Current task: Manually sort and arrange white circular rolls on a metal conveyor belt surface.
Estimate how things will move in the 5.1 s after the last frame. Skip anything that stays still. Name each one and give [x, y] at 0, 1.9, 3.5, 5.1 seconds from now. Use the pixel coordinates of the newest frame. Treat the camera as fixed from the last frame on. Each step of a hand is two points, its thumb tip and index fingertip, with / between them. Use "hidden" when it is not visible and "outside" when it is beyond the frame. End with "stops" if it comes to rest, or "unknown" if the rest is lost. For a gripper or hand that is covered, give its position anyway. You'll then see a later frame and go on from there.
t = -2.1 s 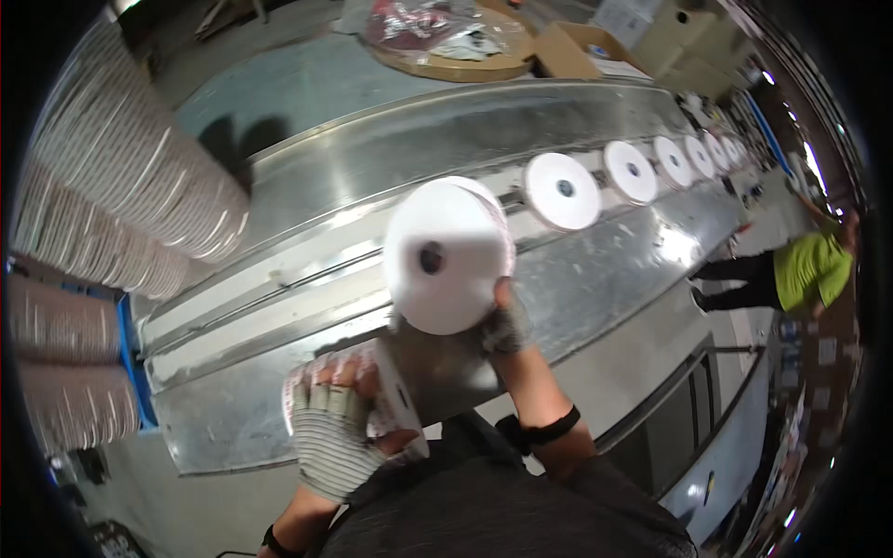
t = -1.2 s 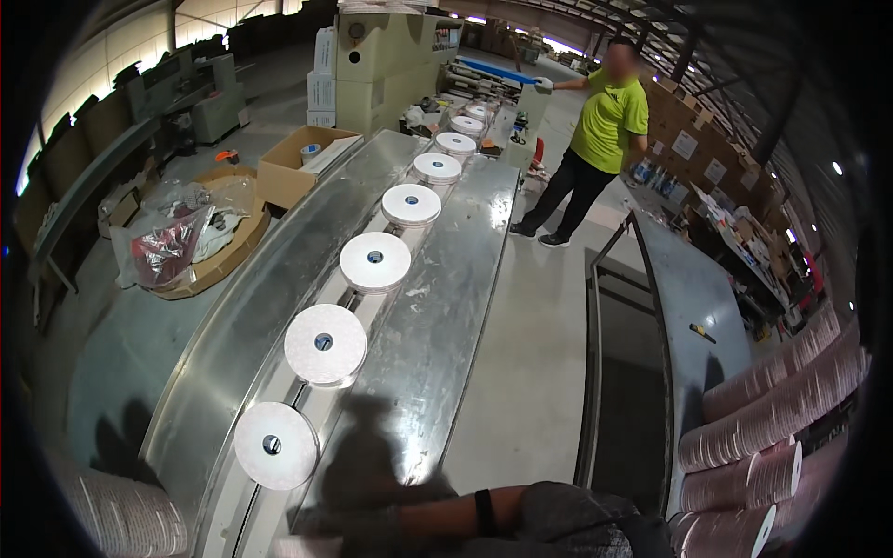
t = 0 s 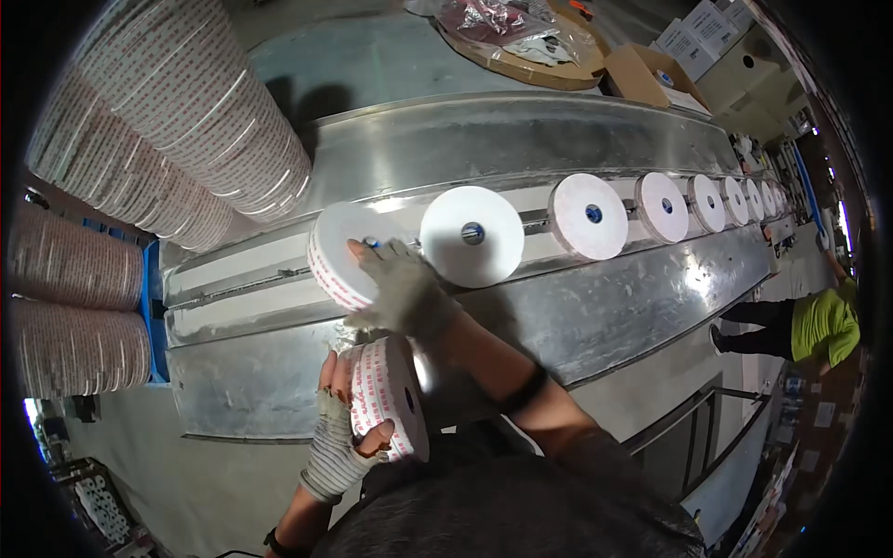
white tape roll: [359, 255] [647, 202] stops
white tape roll: [395, 398] [542, 209] stops
white tape roll: [360, 402] [272, 268] [419, 224] [419, 224]
long stack of red-printed tape rolls: [202, 105] [202, 105] [333, 132] [440, 335]
left hand: [399, 430]/[343, 360] [314, 306]/[293, 275] [190, 226]/[216, 214] [492, 378]/[487, 288]
right hand: [354, 314]/[358, 248] [537, 351]/[530, 321] unknown

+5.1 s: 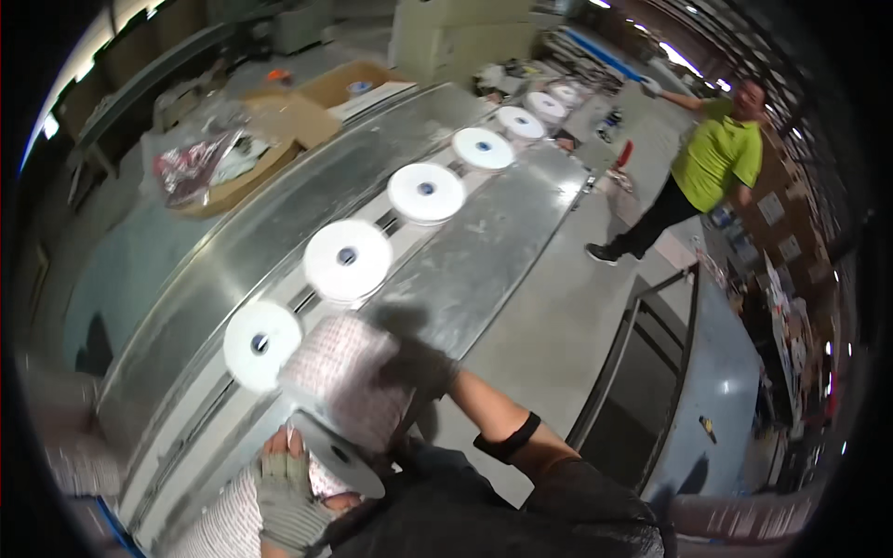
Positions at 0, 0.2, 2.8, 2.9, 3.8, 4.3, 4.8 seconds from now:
long stack of red-printed tape rolls: [258, 509] [264, 506] [256, 497] [257, 497] [240, 519] [240, 519] [265, 495]
white tape roll: hidden [352, 267] [462, 161] stops
white tape roll: [356, 377] [306, 277] [225, 373] stops
white tape roll: [328, 402] [282, 275] [304, 302] stops
white tape roll: hidden hidden [345, 439] [346, 439] [191, 389] [172, 415] [332, 280]
white tape roll: hidden hidden hidden hidden [160, 416] [163, 455] [181, 442]
left hand: [356, 504]/[289, 434] [309, 433]/[236, 346] [281, 518]/[245, 462] [305, 527]/[259, 458] [197, 449]/[143, 397] [204, 496]/[184, 457] [149, 490]/[130, 474]
right hand: [376, 371]/[364, 315] [331, 311]/[341, 303] [355, 481]/[342, 419] [354, 483]/[339, 416] [175, 395]/[175, 394] [239, 451]/[215, 426] [300, 514]/[294, 471]

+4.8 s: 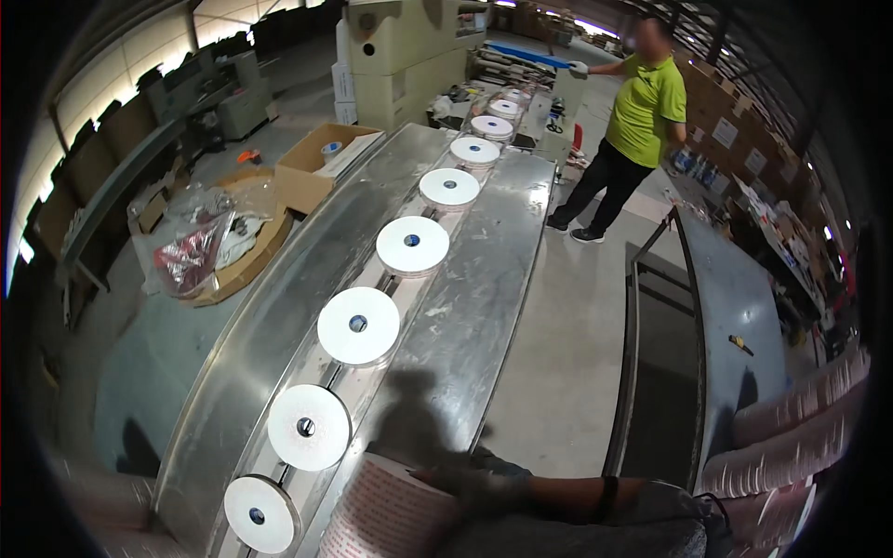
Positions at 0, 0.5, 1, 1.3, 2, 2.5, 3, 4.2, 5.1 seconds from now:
long stack of red-printed tape rolls: [391, 516] [432, 417] [445, 397] [447, 381] [437, 411] [416, 447] [407, 489] stops
white tape roll: hidden hidden hidden hidden hidden [469, 346] [449, 273] [447, 189] [447, 189]
white tape roll: hidden hidden hidden hidden hidden hidden [421, 279] [332, 357] [293, 405]
white tape roll: hidden hidden hidden hidden hidden hidden [380, 294] [310, 380] [283, 425]
left hand: outside/[204, 556] [267, 529]/[235, 511] [425, 431]/[394, 378] [444, 425]/[414, 366] [456, 417]/[415, 369] [479, 431]/[415, 373] [435, 375]/[370, 305] [324, 382]/[283, 378] [287, 413]/[259, 415]
right hand: [442, 516]/[417, 475] [475, 363]/[462, 326] [786, 201]/[816, 113] unknown

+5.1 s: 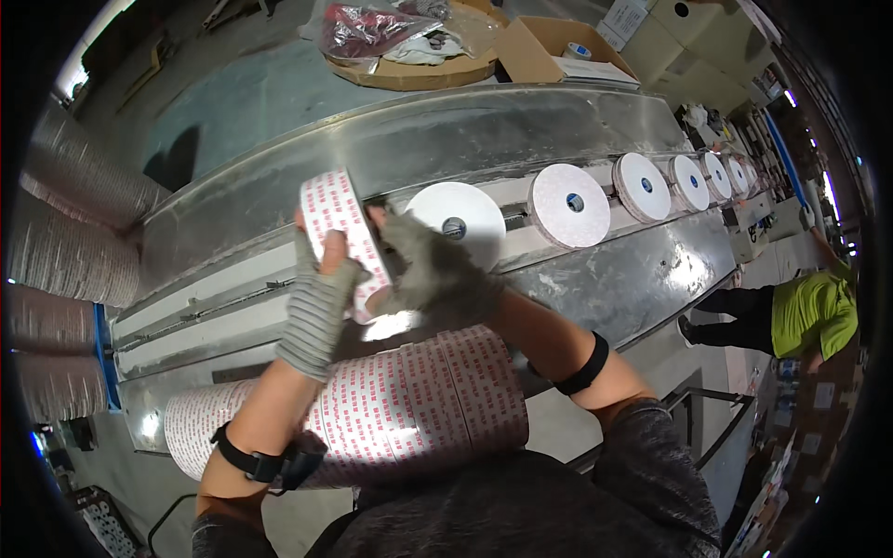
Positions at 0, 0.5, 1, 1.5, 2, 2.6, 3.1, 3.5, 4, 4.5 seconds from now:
long stack of red-printed tape rolls: [363, 412] [363, 412] [435, 386] [439, 362] [329, 419] [338, 422] [338, 422] [338, 422] [325, 407] [297, 424]
white tape roll: [357, 240] [375, 248] [647, 210] [647, 210] [647, 210] [647, 210] [647, 210] [647, 210] hidden hidden
white tape roll: [326, 248] [267, 295] [571, 235] stops
white tape roll: hidden hidden hidden hidden [560, 300] [458, 230] [664, 212] stops
white tape roll: hidden hidden hidden hidden [505, 279] [321, 251] [355, 257] [580, 204] stops
white tape roll: hidden hidden hidden hidden [457, 273] [285, 246] [270, 291] [384, 209] [465, 222] [465, 222]
left hand: [343, 241]/[311, 212] [223, 286]/[243, 272] [415, 429]/[413, 327] [406, 427]/[398, 348] [410, 432]/[405, 334] [318, 271]/[305, 242] [239, 275]/[266, 269] [320, 337]/[331, 271] [350, 450]/[333, 359] [324, 462]/[315, 375]
right hand: [367, 314]/[360, 254] [374, 324]/[347, 263] [534, 333]/[522, 309] [471, 408]/[499, 350] [548, 314]/[542, 273] [421, 278]/[441, 222] [353, 313]/[362, 244] [360, 367]/[368, 279] [394, 462]/[439, 371] [428, 368]/[449, 303]

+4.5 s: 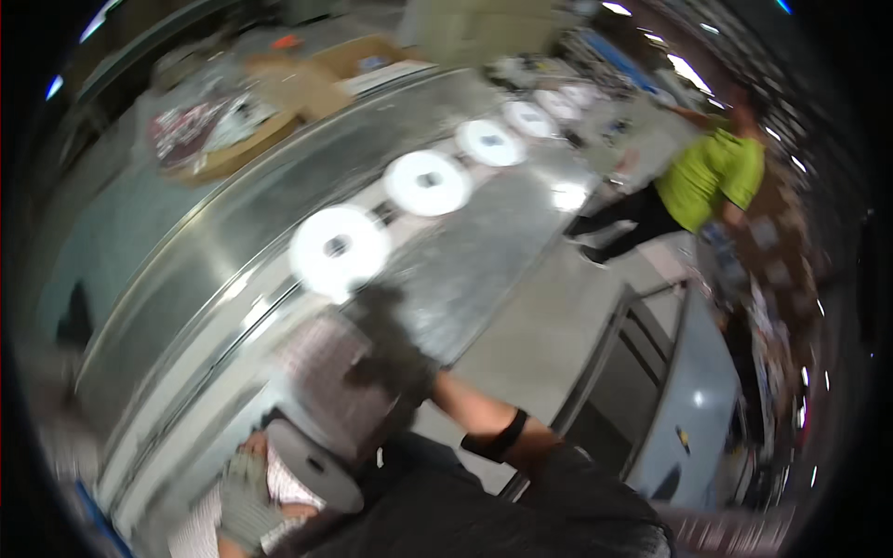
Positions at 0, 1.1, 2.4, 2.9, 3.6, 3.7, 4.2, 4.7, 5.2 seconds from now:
long stack of red-printed tape rolls: [272, 495] [274, 494] [288, 464] [262, 528] [262, 528] [262, 528] [262, 528] [231, 528] [241, 523]
white tape roll: [363, 356] [324, 253] [388, 231] [388, 231] [388, 231] [388, 231] hidden hidden hidden
white tape roll: [339, 379] [213, 340] [308, 242] stops
white tape roll: [314, 402] [202, 359] [378, 208] stops
white tape roll: hidden hidden hidden [290, 345] [166, 413] stops
white tape roll: hidden hidden hidden [303, 300] [191, 386] [196, 376] [222, 394] [214, 362] [214, 362]
white tape roll: hidden hidden hidden [200, 364] [129, 428] [132, 422] [144, 455] [122, 499] [122, 499]
left hand: [311, 518]/[258, 440] [206, 366]/[189, 343] [271, 523]/[227, 457] [239, 484]/[172, 407] [136, 431]/[129, 415] [138, 430]/[129, 412] [173, 489]/[151, 453] [183, 553]/[171, 521] [228, 556]/[187, 510]
right hand: [345, 386]/[335, 321] [305, 296]/[318, 244] [312, 490]/[305, 438] [274, 362]/[269, 340] [187, 456]/[170, 387] [172, 465]/[154, 386] [209, 434]/[197, 398] [280, 392]/[298, 365] [263, 537]/[252, 491]

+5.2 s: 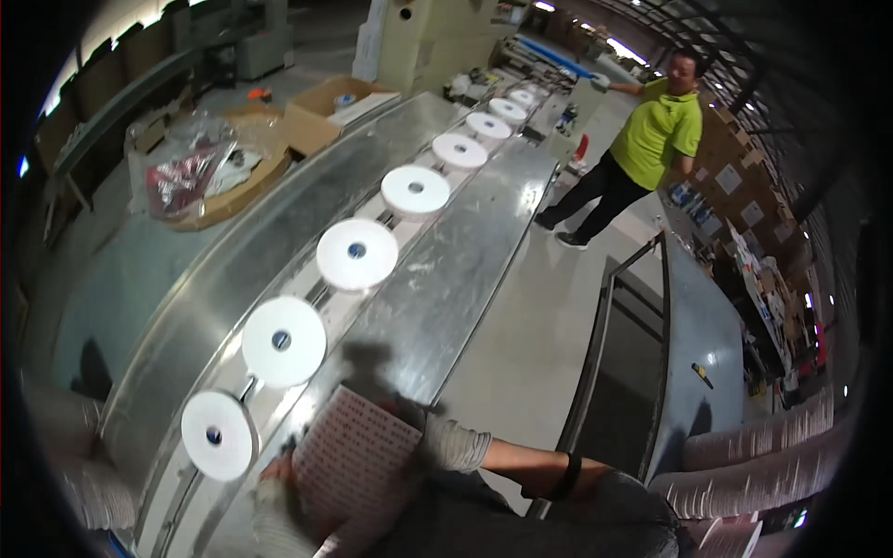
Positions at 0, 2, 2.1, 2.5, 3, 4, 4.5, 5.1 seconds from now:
long stack of red-printed tape rolls: [349, 467] [347, 492] [341, 494] [310, 532] [337, 519] [337, 519] [337, 519] [287, 535]
white tape roll: hidden [335, 467] [326, 467] [288, 385] [155, 511] [194, 457] stops
white tape roll: hidden hidden hidden [267, 415] [147, 523] [167, 505] [156, 527] [156, 527]
white tape roll: hidden hidden hidden [262, 425] [149, 527] outside [141, 472] [182, 493]
left hand: [337, 513]/[282, 464] [326, 538]/[259, 488] [322, 540]/[258, 490] outside/[243, 511] [176, 546]/[138, 523] outside outside/[164, 542] outside/[231, 537]
right hand: [387, 459]/[371, 406] [367, 517]/[337, 443] [353, 523]/[326, 448] [274, 418]/[271, 397] [167, 527]/[156, 515] [197, 535]/[168, 509] [191, 523]/[153, 506] outside/[264, 511]

